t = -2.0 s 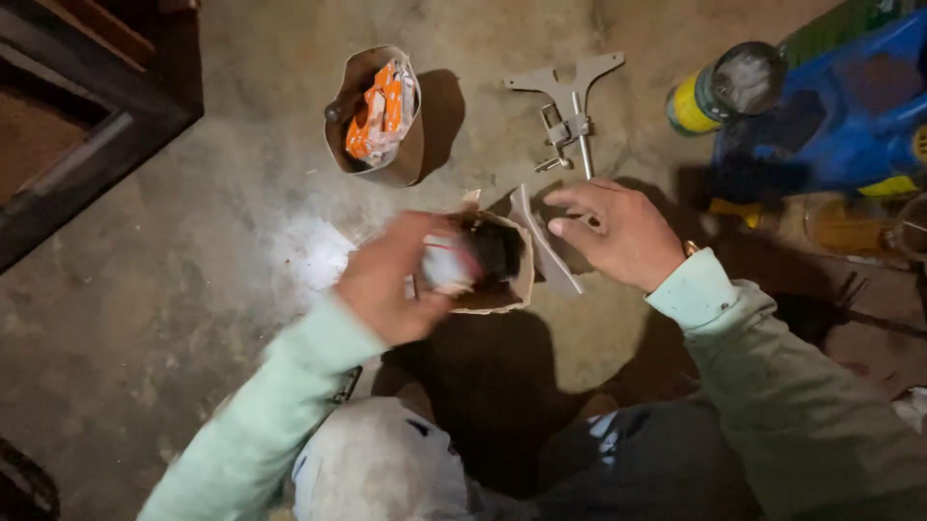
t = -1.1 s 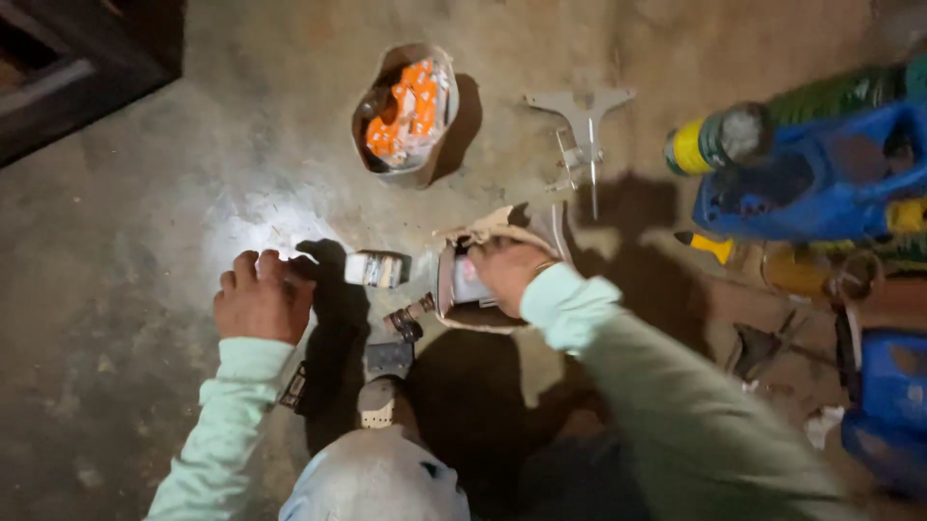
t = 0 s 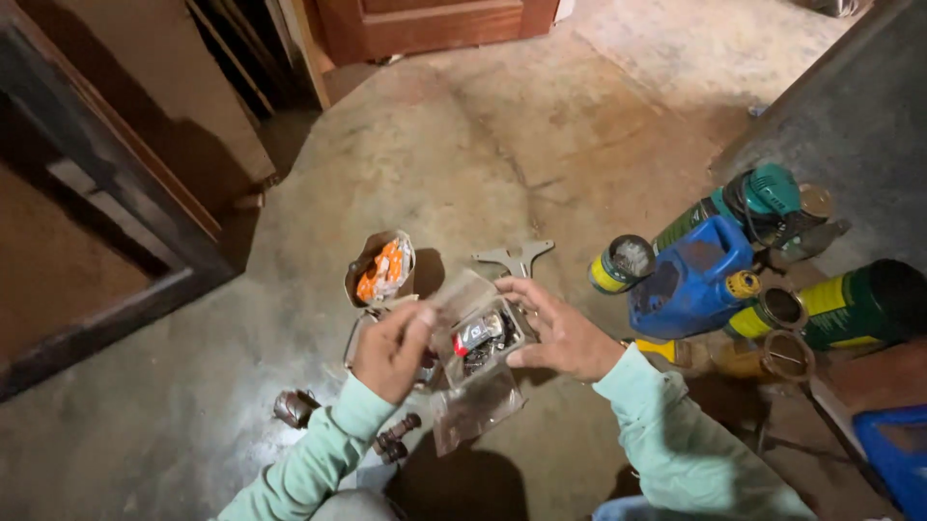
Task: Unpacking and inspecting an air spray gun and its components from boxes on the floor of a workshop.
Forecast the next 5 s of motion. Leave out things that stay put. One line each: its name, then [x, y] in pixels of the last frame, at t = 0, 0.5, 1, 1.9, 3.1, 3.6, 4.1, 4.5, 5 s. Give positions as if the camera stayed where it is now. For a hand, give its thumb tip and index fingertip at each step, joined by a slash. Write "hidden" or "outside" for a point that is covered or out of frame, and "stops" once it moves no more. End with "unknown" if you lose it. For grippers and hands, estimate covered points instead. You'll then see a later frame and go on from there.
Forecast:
clear plastic hinged case of metal parts: [481, 337] [480, 349] [478, 351] [471, 344] [469, 355] [461, 364] [463, 361] [460, 355] [465, 354]
small red, white and black packet: [478, 334] [457, 348] [439, 338] hidden hidden hidden hidden [409, 380] [401, 372]
left hand: [438, 327]/[447, 312] [427, 338]/[405, 307] [434, 371]/[437, 337] [427, 375]/[419, 365] [431, 391]/[440, 371] [444, 405]/[448, 393] [441, 396]/[437, 384] [433, 371]/[431, 363] [432, 363]/[432, 355]
right hand: [512, 363]/[496, 289] [510, 385]/[479, 305] [507, 380]/[484, 314] [511, 373]/[488, 316] [503, 387]/[483, 327] [491, 388]/[474, 336] [489, 381]/[475, 333] [491, 386]/[475, 325] [502, 389]/[481, 322]

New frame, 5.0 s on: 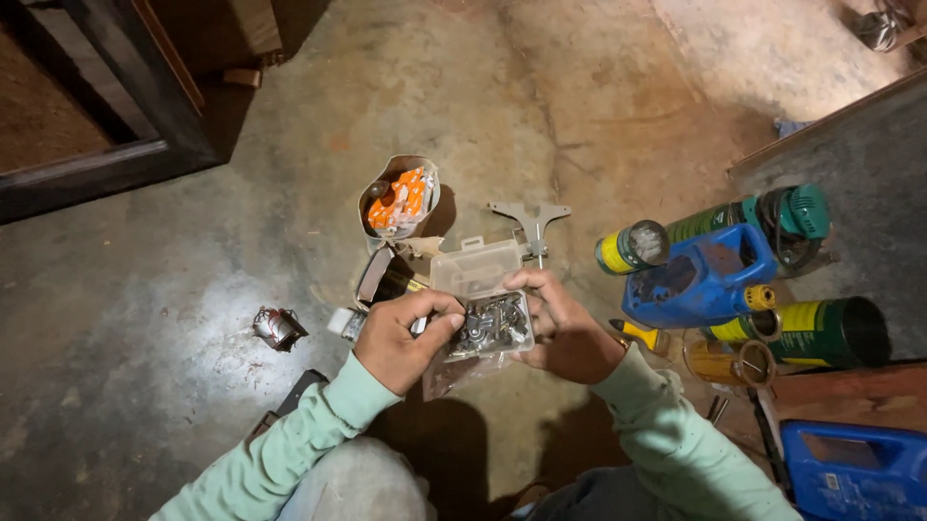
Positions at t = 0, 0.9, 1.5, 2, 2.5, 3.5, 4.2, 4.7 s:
small red, white and black packet: [419, 326] [412, 343] [395, 324] [405, 329] [409, 341] [427, 343] [407, 333] [407, 333]
left hand: [455, 322]/[455, 313] [440, 325]/[440, 313] [426, 313]/[424, 304] [439, 323]/[443, 304] [437, 330]/[446, 315] [459, 354]/[453, 328] [443, 336]/[449, 309] [445, 337]/[449, 309]
right hand: [517, 360]/[509, 286] [499, 348]/[514, 292] [503, 352]/[516, 284] [504, 352]/[514, 283] [505, 351]/[518, 282] [491, 346]/[510, 290] [497, 351]/[511, 289] [494, 354]/[507, 291]

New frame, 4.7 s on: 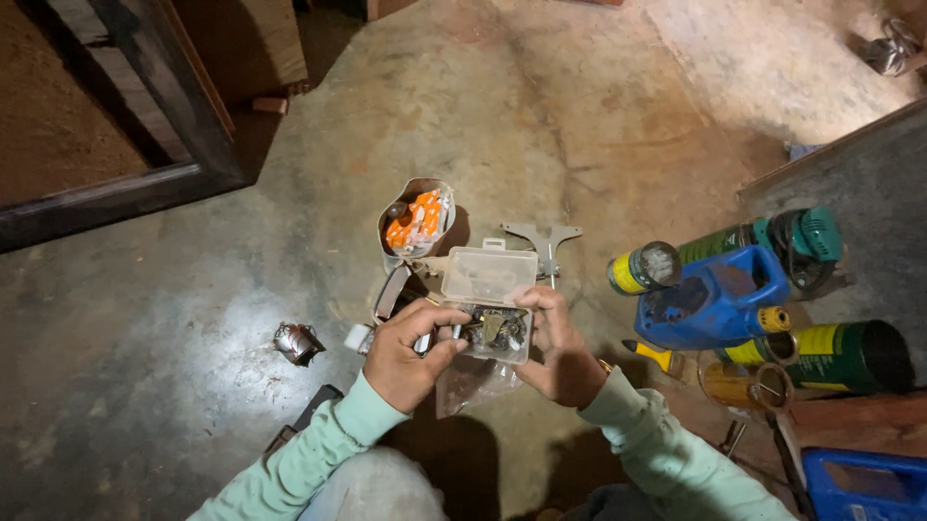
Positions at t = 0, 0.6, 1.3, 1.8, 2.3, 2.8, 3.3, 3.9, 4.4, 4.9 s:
small red, white and black packet: [423, 343] [424, 344] [419, 345] [443, 376] [433, 357] [432, 352] [425, 348] [417, 343] [402, 341] hidden
left hand: [459, 347]/[463, 319] [458, 347]/[465, 324] [445, 337]/[434, 322] [461, 376]/[482, 343] [450, 351]/[456, 306] [451, 348]/[462, 315] [455, 353]/[458, 322] [452, 355]/[450, 322] [435, 347]/[434, 320] [445, 386]/[471, 323]

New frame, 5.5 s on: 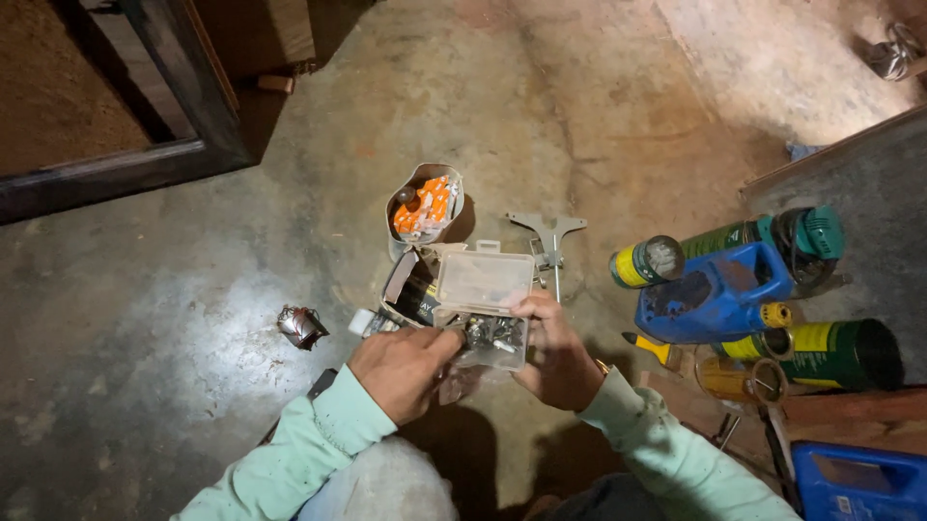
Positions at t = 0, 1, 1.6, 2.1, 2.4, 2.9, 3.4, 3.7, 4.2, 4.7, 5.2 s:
small metal bit: hidden hidden [483, 330] [463, 303] [450, 295] [453, 302] [450, 301] [443, 288] [445, 296] [445, 312] hidden
left hand: [447, 381]/[458, 345] [493, 362]/[502, 324] [478, 337]/[476, 323] [445, 306]/[448, 309] [433, 299]/[441, 305] [431, 308]/[432, 304] [436, 298]/[451, 288] [425, 293]/[449, 279] [429, 316]/[450, 284] [456, 323]/[464, 303] [441, 311]/[438, 297]
right hand: [507, 360]/[516, 313] [501, 365]/[510, 307] [515, 360]/[520, 297] [508, 356]/[514, 297] [509, 354]/[513, 293] [505, 355]/[512, 295] [510, 357]/[512, 296] [508, 358]/[511, 299] stops

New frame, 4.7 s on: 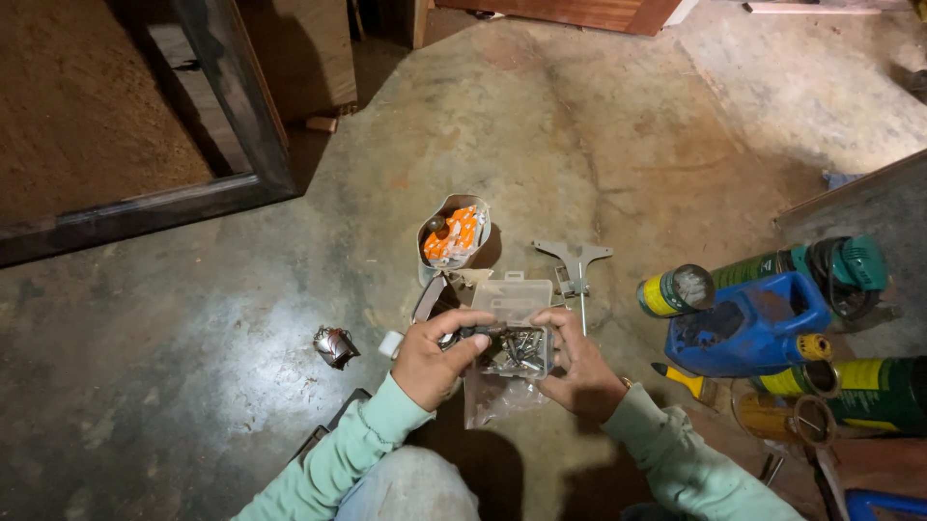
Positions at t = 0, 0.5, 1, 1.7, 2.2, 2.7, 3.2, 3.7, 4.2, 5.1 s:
clear plastic hinged case of metal parts: [511, 342] [506, 346] [503, 342] [503, 338] [503, 339] [504, 340] [500, 342] [499, 351] stops
small red, white and black packet: [448, 342] hidden hidden [430, 366] hidden hidden hidden hidden hidden hidden
small metal bit: [471, 333] hidden hidden [456, 337] [461, 313] [454, 327] [458, 328] hidden hidden hidden
left hand: [481, 343]/[490, 325] [466, 331]/[463, 318] [463, 339]/[467, 328] [451, 336]/[451, 330] [456, 333]/[454, 325] [457, 336]/[461, 321] [457, 337]/[455, 325] [447, 331]/[449, 326] [428, 336]/[429, 328] [461, 386]/[470, 354]

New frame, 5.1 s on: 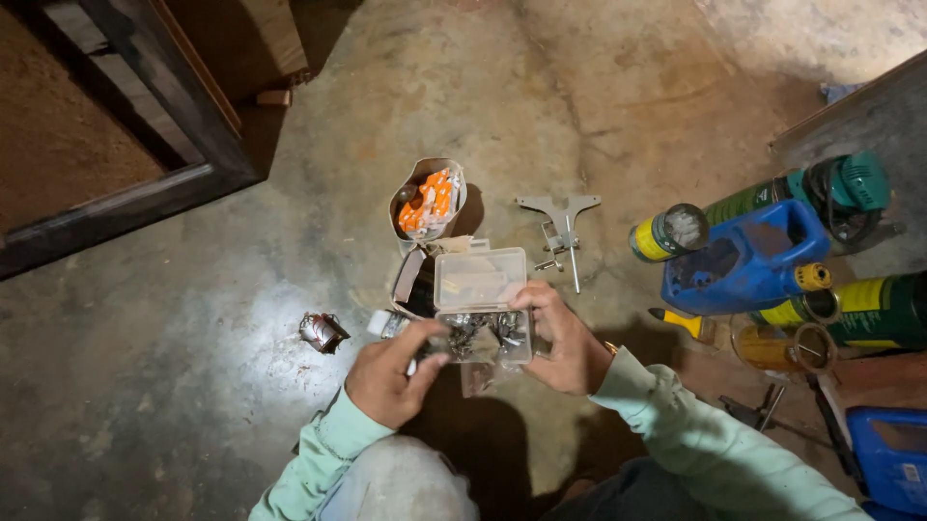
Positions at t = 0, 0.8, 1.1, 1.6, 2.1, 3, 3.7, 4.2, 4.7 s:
small red, white and black packet: hidden hidden hidden hidden hidden [382, 380] [380, 384] [424, 377] hidden
small metal bit: hidden hidden hidden hidden hidden [400, 335] [400, 357] hidden hidden
left hand: [445, 363]/[451, 330] [419, 340]/[427, 330] [414, 338]/[434, 330] [435, 368]/[431, 339] [418, 350]/[428, 340] [380, 341]/[399, 333] [387, 363]/[390, 347] [421, 388]/[467, 358] [424, 384]/[457, 322]

